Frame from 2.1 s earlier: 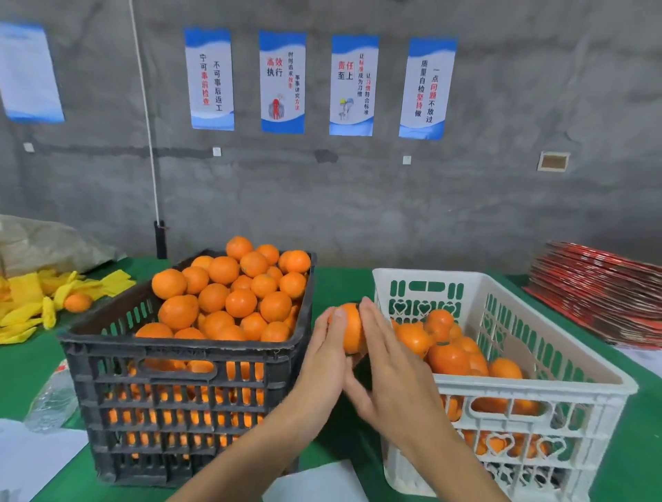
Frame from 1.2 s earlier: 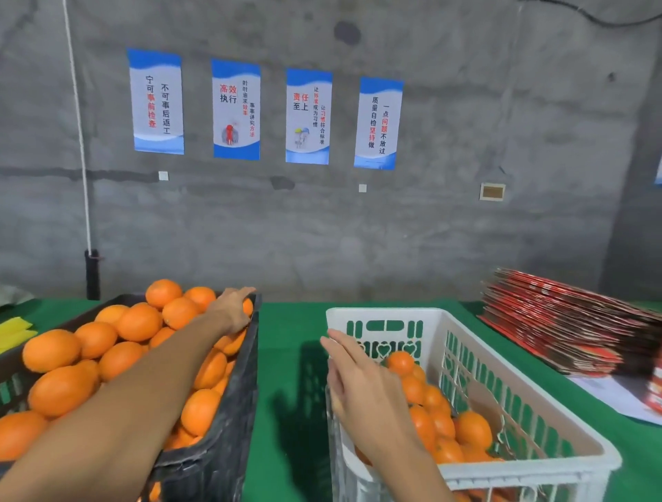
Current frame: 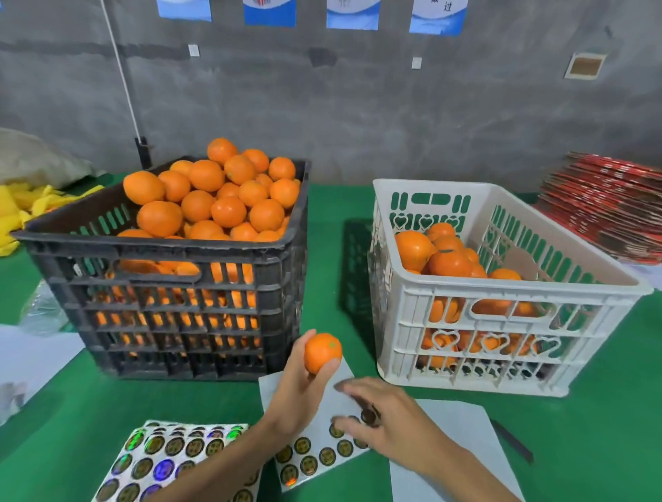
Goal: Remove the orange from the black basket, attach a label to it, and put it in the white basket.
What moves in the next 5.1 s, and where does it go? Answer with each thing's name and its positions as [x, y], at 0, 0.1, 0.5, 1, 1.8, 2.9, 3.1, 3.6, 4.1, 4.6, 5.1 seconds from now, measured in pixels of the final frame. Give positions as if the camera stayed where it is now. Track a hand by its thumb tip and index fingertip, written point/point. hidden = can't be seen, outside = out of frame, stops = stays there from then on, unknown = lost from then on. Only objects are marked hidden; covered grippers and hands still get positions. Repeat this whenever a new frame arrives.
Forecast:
orange: [323, 353] [324, 347] [329, 343] [326, 342] [327, 344] [331, 280] [365, 241] [458, 221] hidden hidden hidden
orange: hidden hidden hidden hidden hidden hidden hidden hidden hidden [329, 207] [334, 354]
partly used sticker sheet: [316, 424] [316, 424] [318, 411] [318, 409] [314, 411] [319, 363] stops
left hand: [338, 362]/[319, 332] [338, 356]/[320, 328] [342, 350]/[324, 321] [338, 348]/[322, 319] [339, 352]/[323, 320] [343, 283]/[338, 265] [366, 239]/[365, 229] [296, 180]/[300, 181] [278, 218]/[266, 191] [336, 229]/[319, 170] [352, 366]/[330, 327]
right hand: [335, 419]/[335, 383] [332, 440]/[330, 401] [326, 416]/[329, 400] [326, 414]/[327, 402] [323, 413]/[329, 411] [352, 293]/[357, 265] [350, 263]/[389, 221] [393, 204]/[396, 200] [386, 203]/[386, 216] [315, 239]/[345, 178] [338, 388]/[348, 343]

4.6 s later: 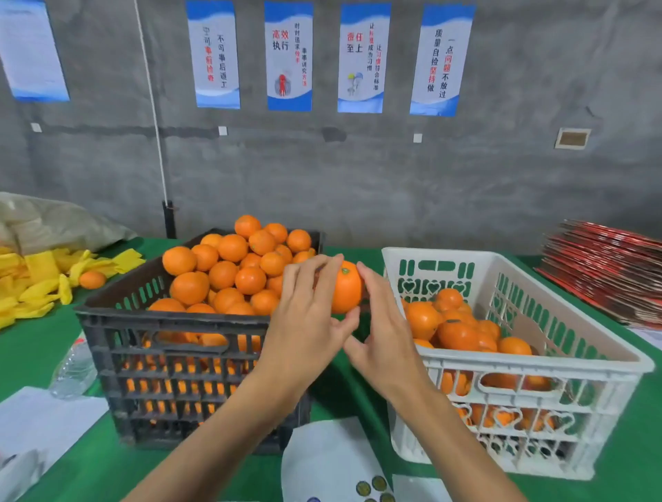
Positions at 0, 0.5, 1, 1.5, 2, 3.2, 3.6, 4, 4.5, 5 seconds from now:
orange: [344, 287] [349, 424] [346, 425] [346, 425] [346, 425] [372, 299] [437, 314] [506, 330] stops
orange: hidden hidden hidden hidden hidden hidden hidden hidden [341, 260] [346, 424]
partly used sticker sheet: [331, 464] [331, 464] [336, 500] [338, 500] [336, 500] [331, 446] stops
left hand: [352, 309]/[337, 259] [367, 442]/[344, 399] [355, 438]/[335, 404] [358, 442]/[340, 405] [357, 442]/[340, 404] [374, 296]/[376, 292] [317, 254]/[305, 254] unknown
right hand: [333, 318]/[359, 265] [354, 467]/[363, 416] [356, 498]/[359, 488] [359, 494]/[355, 489] [352, 498]/[354, 490] [361, 336]/[395, 283] [413, 278]/[421, 237] [386, 285]/[393, 253] [337, 305]/[359, 246] [348, 448]/[355, 398]

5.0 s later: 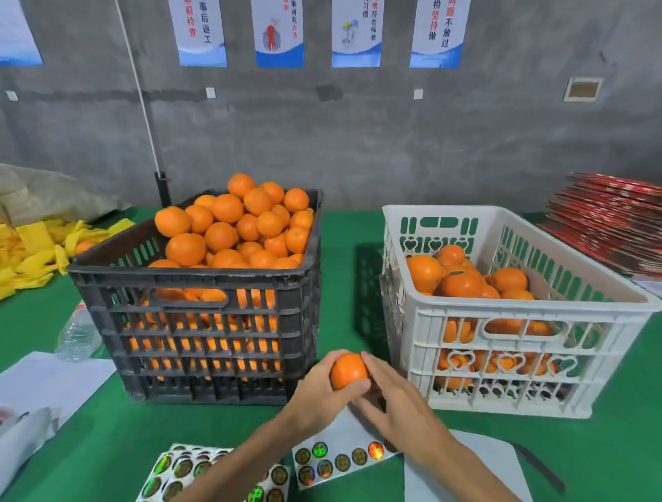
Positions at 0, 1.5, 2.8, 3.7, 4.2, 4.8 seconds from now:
orange: [349, 372] [350, 391] [349, 370] hidden hidden hidden
orange: hidden hidden [279, 218] [278, 214] [312, 173] [359, 367]
partly used sticker sheet: [339, 440] [343, 441] [338, 391] stops
left hand: [372, 386]/[358, 357] [368, 416]/[347, 362] [368, 392]/[351, 342] [277, 240]/[285, 213] [327, 187]/[310, 152] [371, 376]/[355, 338]
right hand: [351, 393]/[357, 348] [369, 447]/[371, 417] [361, 375]/[361, 360] [416, 259]/[410, 245] [379, 253]/[378, 221] [371, 394]/[373, 368]

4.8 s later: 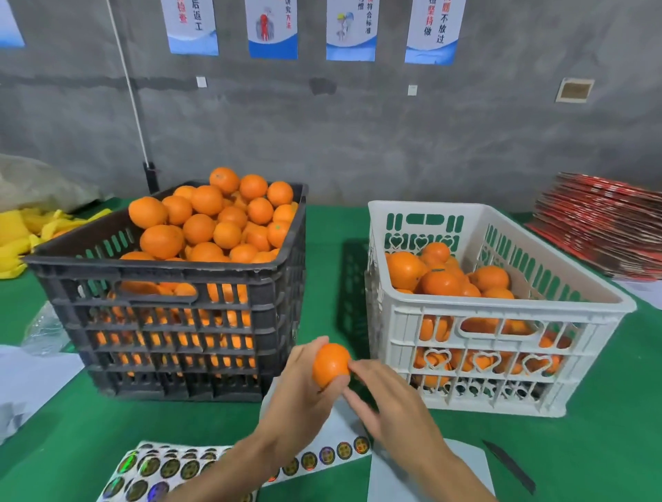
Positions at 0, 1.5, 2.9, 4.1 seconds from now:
orange: [332, 365] [330, 374] [330, 374] [368, 233]
partly used sticker sheet: [329, 435] [322, 418] [318, 423] [306, 406]
left hand: [345, 374]/[330, 336] [336, 385]/[325, 352] [335, 384]/[323, 350] [342, 215]/[348, 215]
right hand: [344, 393]/[347, 367] [337, 438]/[334, 431] [332, 438]/[334, 435] [359, 249]/[386, 204]

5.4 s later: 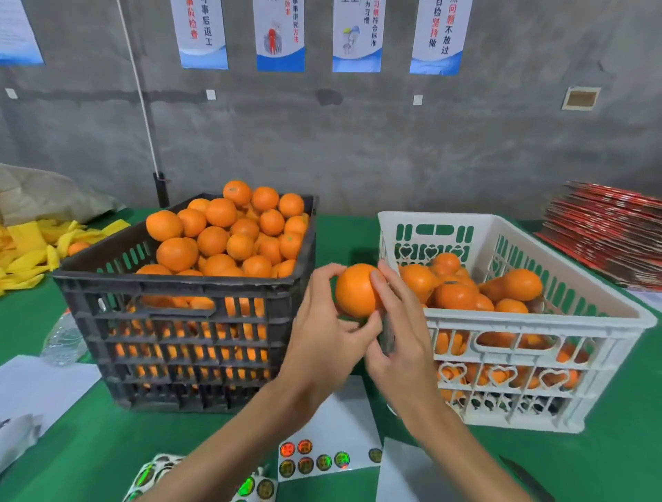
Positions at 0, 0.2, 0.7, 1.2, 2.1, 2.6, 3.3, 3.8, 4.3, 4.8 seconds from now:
orange: [358, 290] [351, 367] [332, 396] [331, 398] [350, 278] [425, 292] [538, 313] stops
orange: hidden hidden hidden hidden hidden hidden hidden [340, 255] [336, 372] [330, 396]
partly used sticker sheet: [336, 430] [336, 430] [334, 426] [333, 428] [319, 410] [319, 410] [319, 410] [319, 410] [322, 442] [335, 423]
blank white backing sheet: [419, 474] [419, 474] [419, 474] outside [386, 481] stops
left hand: [379, 316]/[350, 273] [369, 390]/[350, 344] [341, 415]/[328, 375] [343, 418]/[324, 375] [357, 298]/[331, 246] [265, 276]/[266, 281] [274, 286]/[276, 277] [349, 279]/[331, 236] [360, 389]/[337, 354] [350, 414]/[331, 379]
right hand: [369, 321]/[375, 274] [366, 404]/[360, 362] [353, 455]/[372, 445] [358, 438]/[364, 450] [336, 298]/[363, 253] [414, 257]/[413, 225] [384, 263]/[382, 243] [328, 286]/[369, 231] [335, 449]/[339, 405] [353, 429]/[356, 407]

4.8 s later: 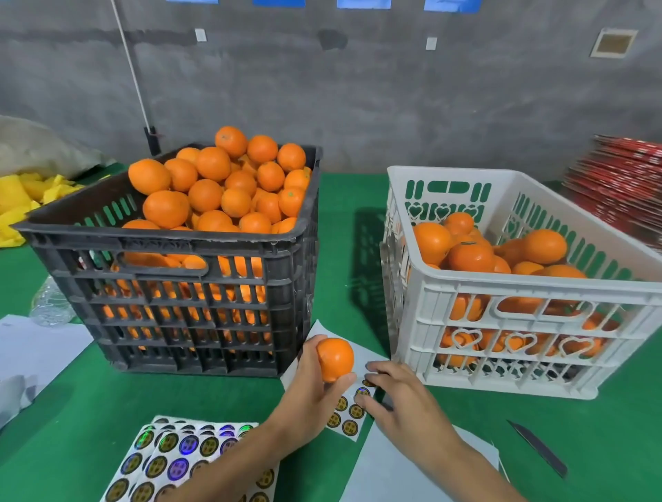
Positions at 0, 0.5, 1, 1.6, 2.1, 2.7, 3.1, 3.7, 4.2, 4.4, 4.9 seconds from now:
orange: [334, 358] [337, 358] [333, 358] [334, 361] [335, 362] [366, 241] [448, 181] [504, 225] stops
orange: hidden hidden hidden hidden hidden hidden hidden hidden [333, 183] [351, 238] [328, 367]
partly used sticker sheet: [341, 388] [334, 394] [331, 397] [332, 406] [334, 403] [334, 403] [334, 403] [334, 403] [334, 403] [334, 403] [334, 391]
left hand: [355, 377]/[335, 342] [358, 370]/[334, 336] [354, 368]/[331, 340] [357, 374]/[333, 342] [358, 375]/[333, 340] [362, 279]/[344, 211] [273, 212]/[271, 225] [253, 231]/[257, 224] [348, 208]/[338, 154] [365, 267]/[341, 207] [341, 389]/[330, 345]
right hand: [358, 391]/[361, 369] [357, 387]/[355, 390] [355, 394]/[357, 384] [358, 391]/[353, 392] [379, 350]/[371, 358] [351, 268]/[393, 216] [446, 210]/[473, 152] [427, 204]/[430, 172] [360, 219]/[364, 175] [378, 279]/[377, 238] [345, 423]/[345, 386]

